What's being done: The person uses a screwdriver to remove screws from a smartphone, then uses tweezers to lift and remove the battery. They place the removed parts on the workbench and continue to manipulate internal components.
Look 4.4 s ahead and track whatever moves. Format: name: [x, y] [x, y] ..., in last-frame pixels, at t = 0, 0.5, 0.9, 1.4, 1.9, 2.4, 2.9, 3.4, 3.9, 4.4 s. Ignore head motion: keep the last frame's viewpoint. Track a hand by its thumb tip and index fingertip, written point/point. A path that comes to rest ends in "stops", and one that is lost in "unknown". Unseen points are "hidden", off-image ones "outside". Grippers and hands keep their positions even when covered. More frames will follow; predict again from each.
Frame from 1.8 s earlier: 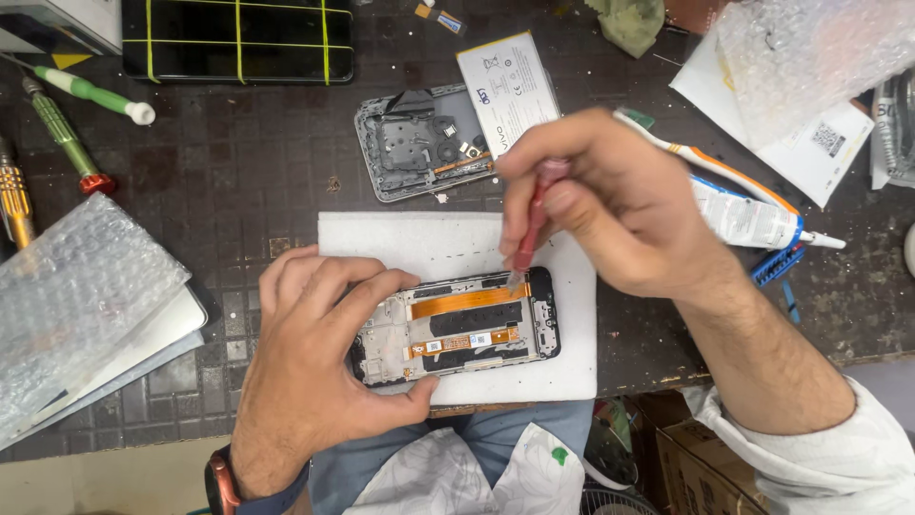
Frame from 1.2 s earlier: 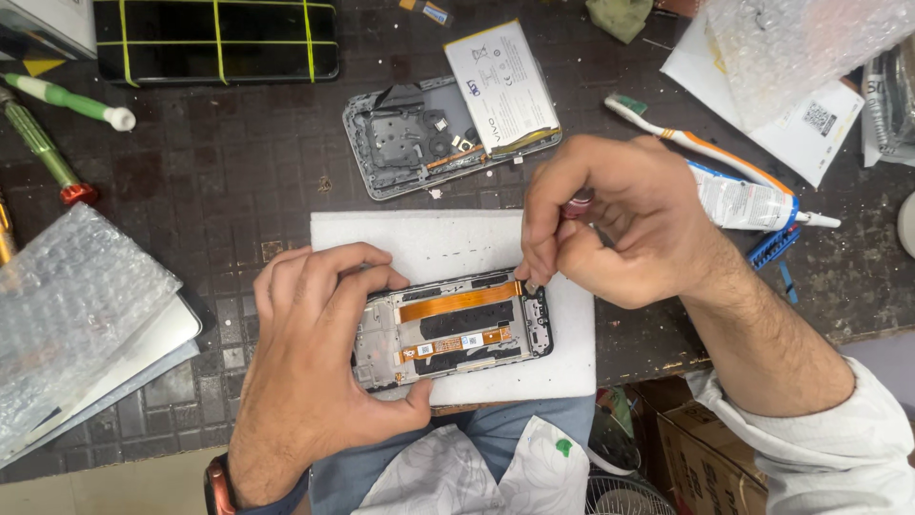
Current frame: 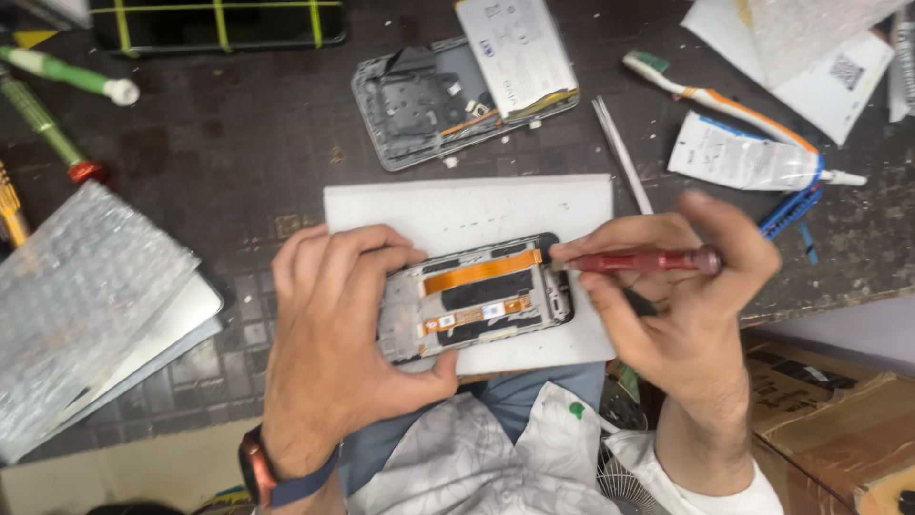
red precision screwdriver: [636, 262] [645, 289] [641, 281] [619, 293] [590, 289] [581, 287] [616, 294] [609, 287] [614, 288] [575, 293]
left hand: [448, 358]/[411, 262] [442, 387]/[407, 283] [443, 378]/[405, 274] [446, 373]/[412, 272] stops
right hand: [590, 270]/[689, 207] [597, 284]/[719, 272] [587, 276]/[709, 256] [575, 284]/[670, 270] [591, 293]/[612, 282] [609, 309]/[600, 273] [613, 306]/[613, 269] [598, 301]/[617, 264] [597, 308]/[600, 262] [623, 334]/[584, 296]

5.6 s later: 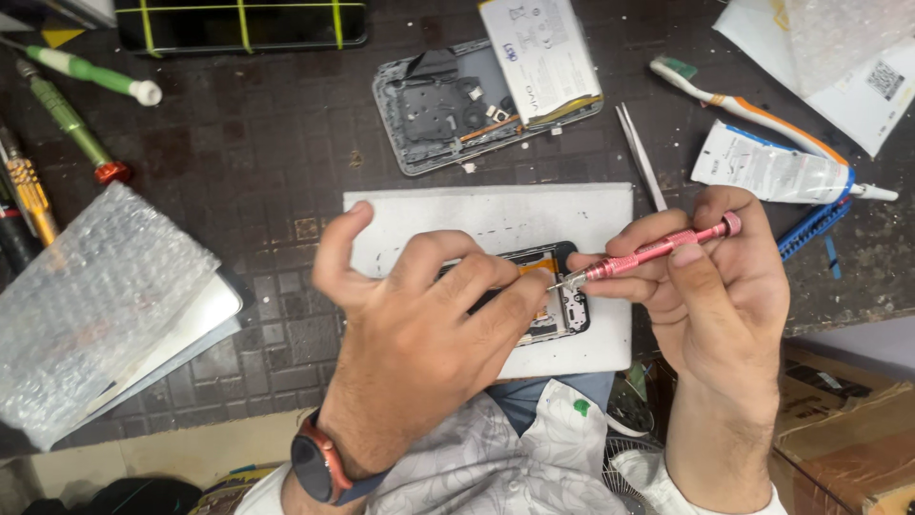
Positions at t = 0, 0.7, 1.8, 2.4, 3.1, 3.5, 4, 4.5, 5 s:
red precision screwdriver: [655, 250] [707, 271] [604, 311] [607, 317] [632, 315] [615, 295] [599, 306] [619, 307] [609, 293]
left hand: [538, 300]/[536, 290] [455, 152]/[463, 151] [449, 135]/[459, 124] [483, 155]/[492, 153] [490, 164]/[500, 161] [495, 165]/[504, 160] [494, 166]/[504, 161] [492, 165]/[502, 160] [494, 172]/[503, 168]
right hand: [692, 237]/[697, 221] [653, 265]/[782, 238] [593, 338]/[627, 334] [615, 333]/[658, 305] [650, 339]/[647, 299] [648, 321]/[647, 286] [646, 341]/[632, 303] [636, 338]/[637, 303] [642, 327]/[652, 305]

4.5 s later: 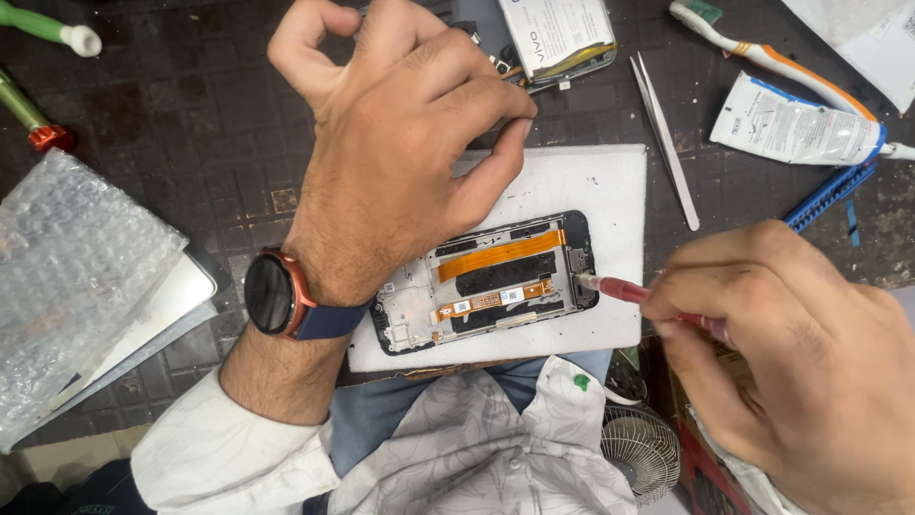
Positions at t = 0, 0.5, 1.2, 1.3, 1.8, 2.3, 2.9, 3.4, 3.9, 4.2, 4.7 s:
red precision screwdriver: [646, 299] [637, 284] [787, 183] [804, 174] [725, 97] [677, 96] stops
metal tweezers: [666, 142] [666, 142] [666, 142] [666, 142] [666, 142] [666, 142] [665, 164] [769, 301] [789, 258] [744, 267] [741, 270]
left hand: [495, 129]/[506, 124] [498, 138]/[508, 133] [557, 186]/[541, 175] [527, 147]/[518, 127] [447, 62]/[457, 39] [441, 66]/[453, 32] [448, 68]/[453, 51] [462, 82]/[465, 73] [489, 102]/[490, 96] [553, 220]/[541, 189] [545, 244]/[537, 209]
right hand: [654, 324]/[659, 287] [662, 313]/[677, 290] [820, 192]/[842, 156] [854, 187]/[848, 164] [724, 151]/[749, 154] [673, 196]/[711, 194] [694, 223]/[718, 226] [804, 317]/[819, 322] [695, 249]/[707, 239] [678, 265]/[698, 264] [666, 269]/[694, 267]

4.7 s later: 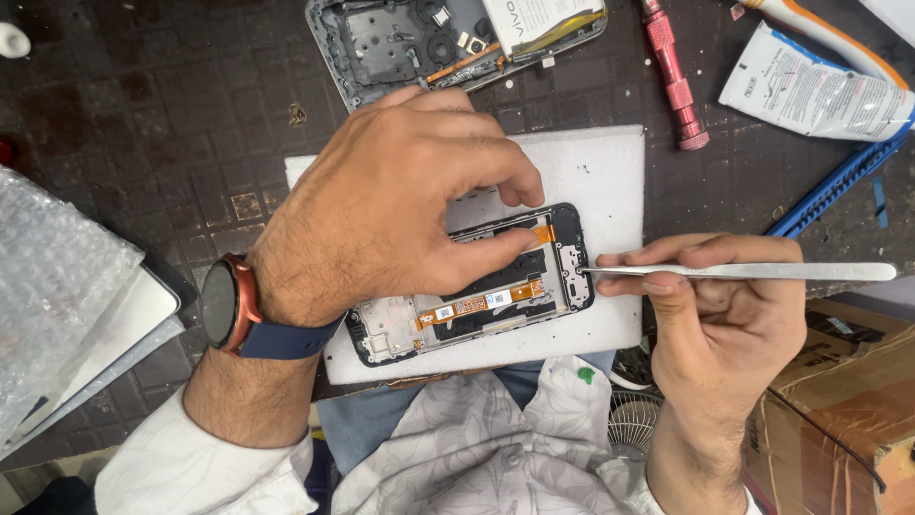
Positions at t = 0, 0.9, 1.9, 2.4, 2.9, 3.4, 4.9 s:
metal tweezers: [743, 270] [713, 248] [741, 247] [741, 256] [683, 317] [642, 340] [652, 347]
black and silver phone speaker cover: [572, 260] [563, 269] [466, 50] [407, 53] [441, 39] stops
left hand: [528, 242]/[517, 203] [526, 256]/[536, 222] [391, 103]/[419, 104] [361, 64]/[389, 45] [353, 77]/[356, 26] [523, 205]/[524, 171] [522, 244]/[551, 217]
right hand: [662, 263]/[693, 259] [660, 247]/[679, 241] [702, 236]/[714, 239] [692, 244]/[709, 249] [635, 275]/[692, 296] [596, 298]/[653, 323] [615, 327]/[640, 306]

